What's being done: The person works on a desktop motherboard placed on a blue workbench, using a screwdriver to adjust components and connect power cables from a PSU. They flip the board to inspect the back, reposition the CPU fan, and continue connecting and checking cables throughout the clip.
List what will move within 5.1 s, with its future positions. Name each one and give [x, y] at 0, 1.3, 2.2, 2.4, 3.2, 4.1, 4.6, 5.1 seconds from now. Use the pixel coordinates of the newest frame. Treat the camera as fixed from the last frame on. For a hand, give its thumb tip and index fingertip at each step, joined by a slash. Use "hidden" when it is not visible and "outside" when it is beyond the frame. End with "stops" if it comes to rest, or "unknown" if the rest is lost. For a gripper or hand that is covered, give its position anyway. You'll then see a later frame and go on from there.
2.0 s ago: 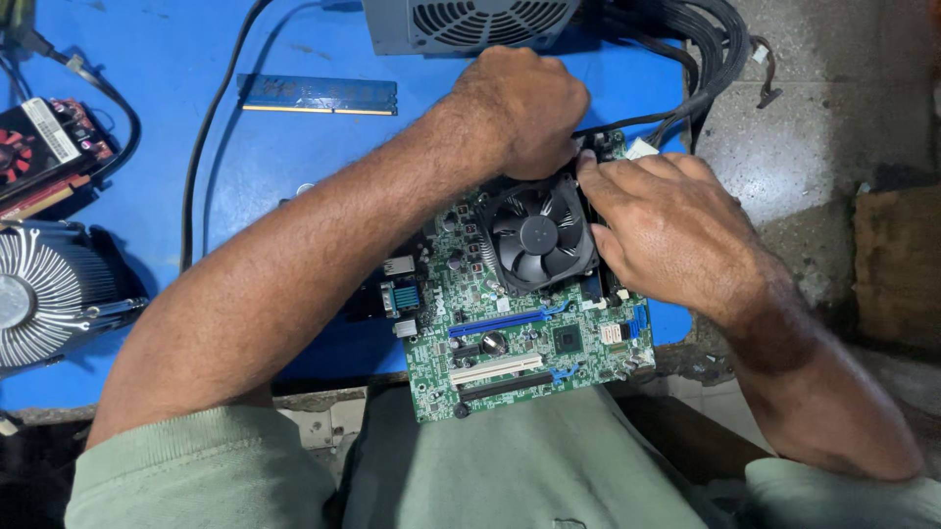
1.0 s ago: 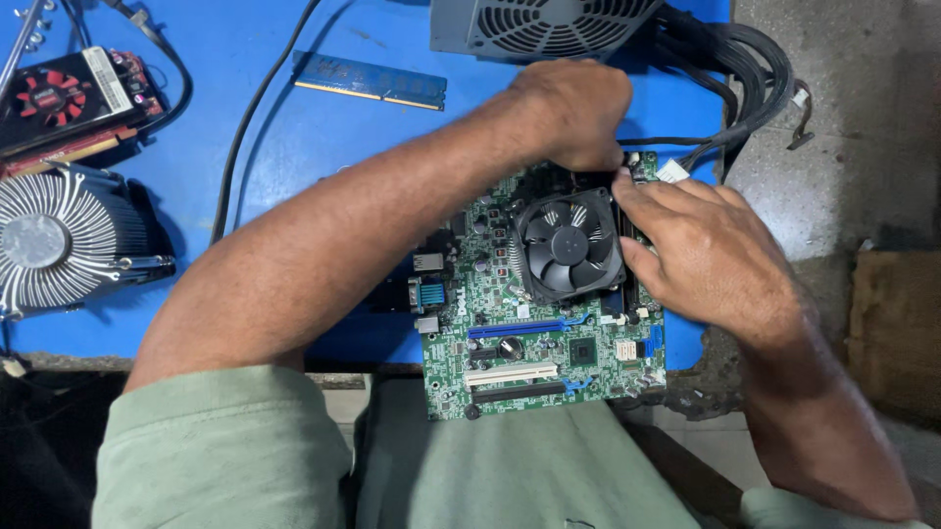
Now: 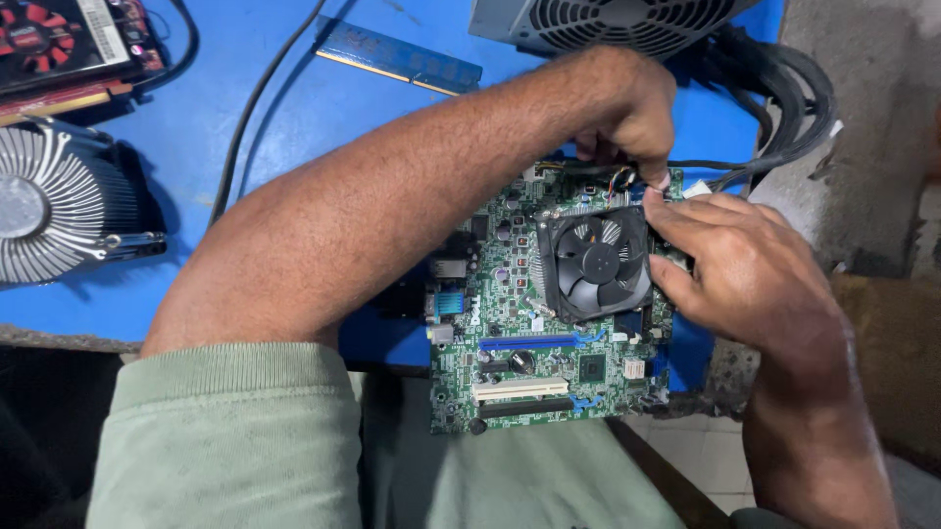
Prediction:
small black-handled screwdriver: hidden hidden [310, 195] [310, 195] [310, 195] [310, 195] [335, 186] outside
black mains power cord: [246, 115] [246, 115] [246, 115] [246, 115] outside [196, 226] [282, 108] [282, 108]
CPU fan lead with small white plug: [625, 179] [626, 192] [617, 162] stops
left hand: [660, 191]/[628, 158] [621, 197]/[635, 181] outside [289, 32]/[280, 4] outside outside [357, 208]/[311, 178] outside/[544, 506]
right hand: [653, 265]/[651, 203] [658, 215]/[666, 238] [737, 198]/[748, 196] [740, 233]/[752, 228] outside outside [774, 416]/[744, 342] [615, 524]/[599, 440]

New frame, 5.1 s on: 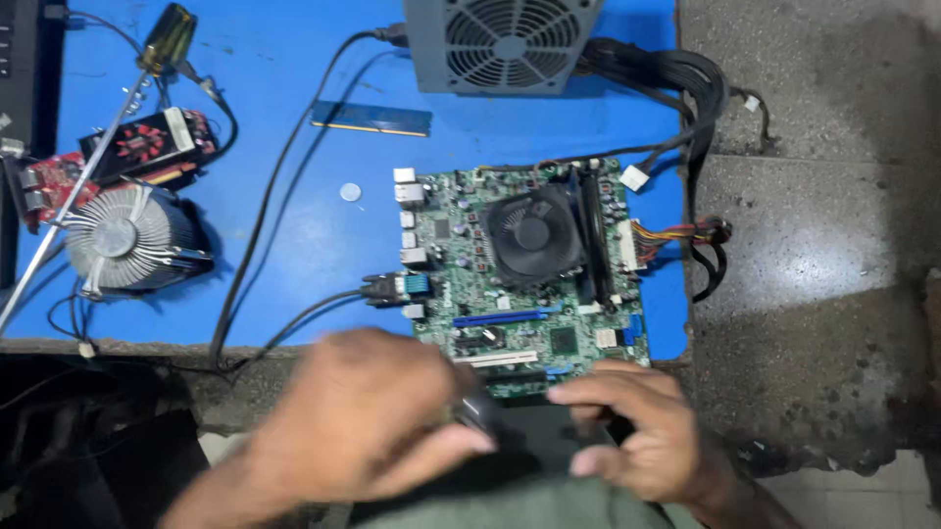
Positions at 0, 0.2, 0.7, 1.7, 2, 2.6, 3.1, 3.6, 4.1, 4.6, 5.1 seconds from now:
small black-handled screwdriver: [478, 414] [616, 479] [794, 355] [778, 336] [775, 336] [771, 333] [766, 336] [764, 335] [764, 321] [730, 312] [798, 338]
left hand: [484, 432]/[457, 393] [609, 500]/[589, 440] [333, 324]/[287, 287] [327, 297]/[334, 301] [317, 303]/[330, 305] [317, 313]/[323, 296] [319, 304]/[319, 290] [315, 300]/[322, 288] [308, 302]/[317, 289] stops
right hand: [581, 465]/[570, 397] [577, 474]/[585, 435] [740, 332]/[719, 311] [743, 326]/[710, 309] [739, 325]/[707, 313] [734, 322]/[704, 309] [727, 326]/[699, 314] [723, 324]/[696, 314] [725, 315]/[697, 312] [687, 331]/[675, 343] [739, 321]/[715, 315]

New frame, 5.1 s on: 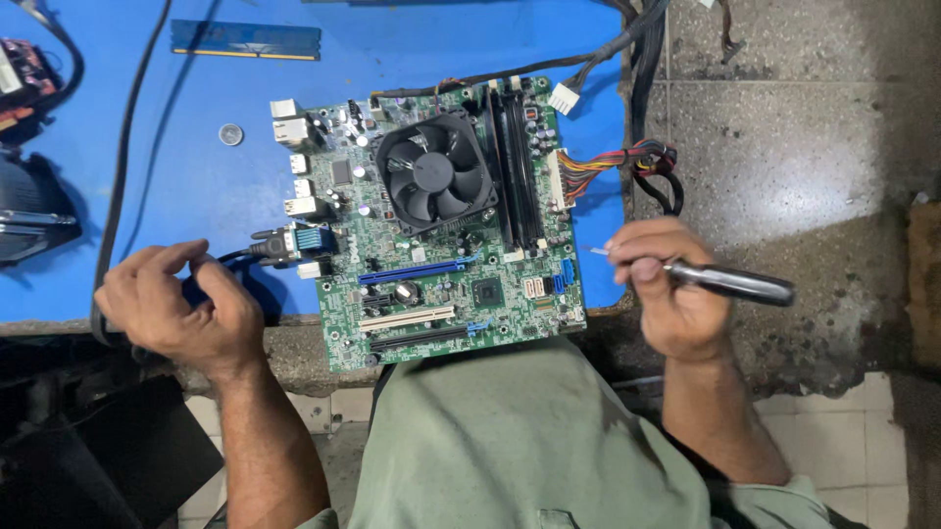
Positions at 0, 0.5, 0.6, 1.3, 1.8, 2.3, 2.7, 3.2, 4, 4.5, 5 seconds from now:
small black-handled screwdriver: [697, 275] [644, 53] [617, 48] [594, 66] [590, 70] [593, 66] [707, 193] [646, 269] [647, 266] [643, 265] [639, 264]
right hand: [644, 262]/[625, 258] [574, 77]/[588, 71] [559, 80]/[571, 69] [539, 84]/[550, 74] [536, 90]/[547, 79] [539, 85]/[548, 75] [634, 173]/[647, 171] [611, 247]/[611, 236] [608, 244]/[605, 235] [604, 244]/[604, 234] [599, 243]/[599, 233]

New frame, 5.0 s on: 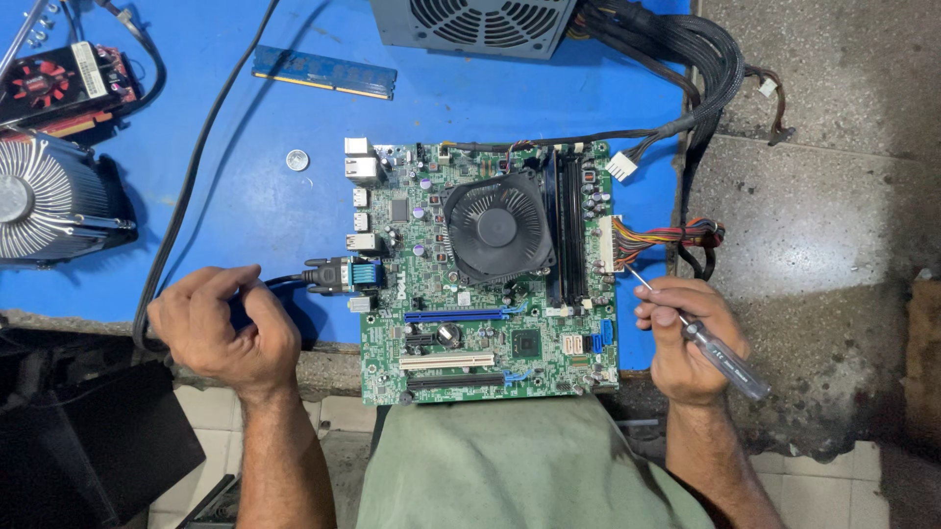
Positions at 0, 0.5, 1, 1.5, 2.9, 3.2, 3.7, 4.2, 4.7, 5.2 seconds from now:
small black-handled screwdriver: [700, 334] [700, 334] [697, 335] [703, 337] [393, 399] [238, 206] [254, 201] [275, 190] [257, 189] [231, 185]
left hand: [245, 284]/[255, 277] [245, 285]/[255, 278] [246, 287]/[255, 277] [247, 284]/[257, 274] [269, 422]/[233, 404] [170, 292]/[143, 320] [214, 267]/[179, 301] [231, 255]/[203, 272] [224, 254]/[201, 270] [190, 246]/[179, 276]
right hand: [662, 306]/[658, 292] [658, 304]/[657, 292] [659, 306]/[655, 295] [663, 310]/[660, 293] [415, 518]/[455, 377] [612, 524]/[703, 381] [732, 323]/[725, 334] [740, 356]/[692, 338] stops

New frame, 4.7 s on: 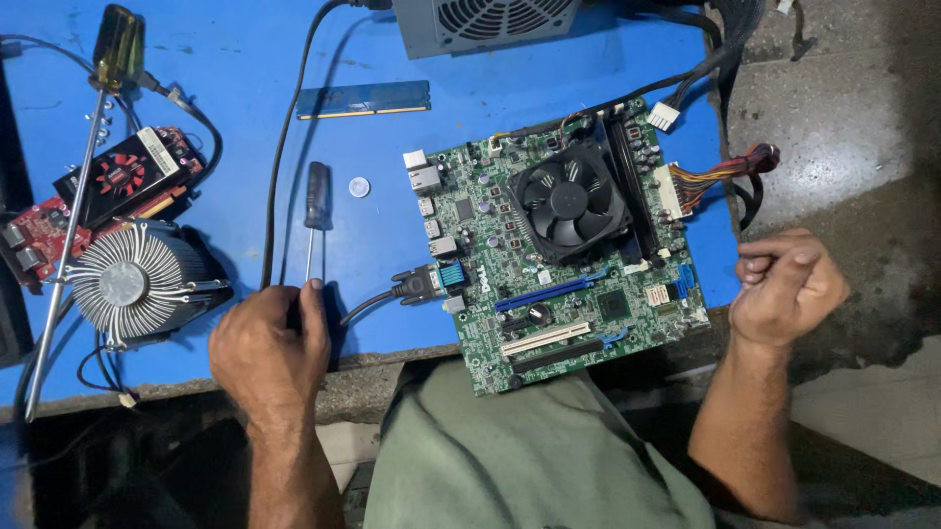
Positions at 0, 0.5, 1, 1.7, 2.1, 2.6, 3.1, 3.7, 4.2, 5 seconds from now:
small black-handled screwdriver: [315, 220] [294, 221] [491, 310] [302, 220] [306, 224] [307, 224] [311, 221] [314, 223] [305, 207] [305, 207]
black mains power cord: [279, 147] [279, 147] [279, 147] [279, 147] [279, 147] [279, 147] [279, 147] [279, 147] [286, 147] [265, 163]
left hand: [313, 285]/[295, 305] [286, 284]/[280, 314] [397, 364]/[389, 380] [308, 288]/[292, 314] [310, 292]/[289, 316] [315, 295]/[291, 316] [312, 302]/[294, 312] [310, 284]/[288, 293] outside outside
right hand: [811, 252]/[749, 259] [811, 253]/[750, 257] [683, 381]/[663, 319] [719, 247]/[740, 239] [722, 244]/[742, 228] [724, 240]/[741, 226] [731, 237]/[747, 226] [736, 236]/[752, 227] [728, 236]/[745, 227] [724, 240]/[739, 233]

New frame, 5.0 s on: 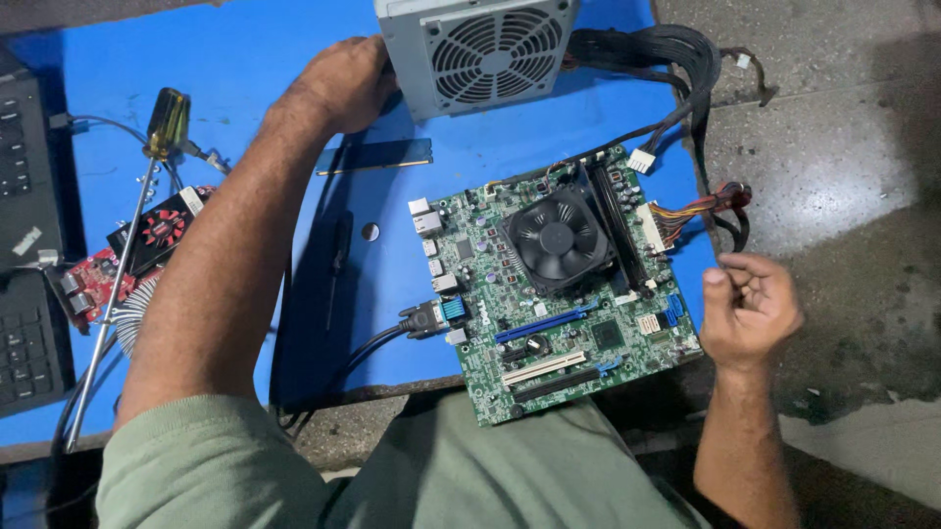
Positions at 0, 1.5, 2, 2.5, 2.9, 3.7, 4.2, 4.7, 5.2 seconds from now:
silver coin cell battery: [370, 231] [370, 231] [370, 231] [370, 231] hidden hidden [625, 400] hidden hidden
black mains power cord: [301, 220] hidden [256, 39] [199, 168] [274, 256] stops
left hand: [392, 82]/[389, 59] outside outside [260, 94]/[233, 63] [356, 222]/[344, 204] [520, 319]/[498, 335] [635, 359]/[618, 387] [375, 372]/[398, 362] [397, 332]/[403, 357]
right hand: [715, 271]/[731, 264] [712, 273]/[724, 277] [701, 269]/[715, 271] [693, 273]/[713, 256] [689, 284]/[704, 262] [689, 314]/[705, 290] [662, 399]/[663, 388] [842, 464]/[841, 433] [753, 440]/[758, 416]

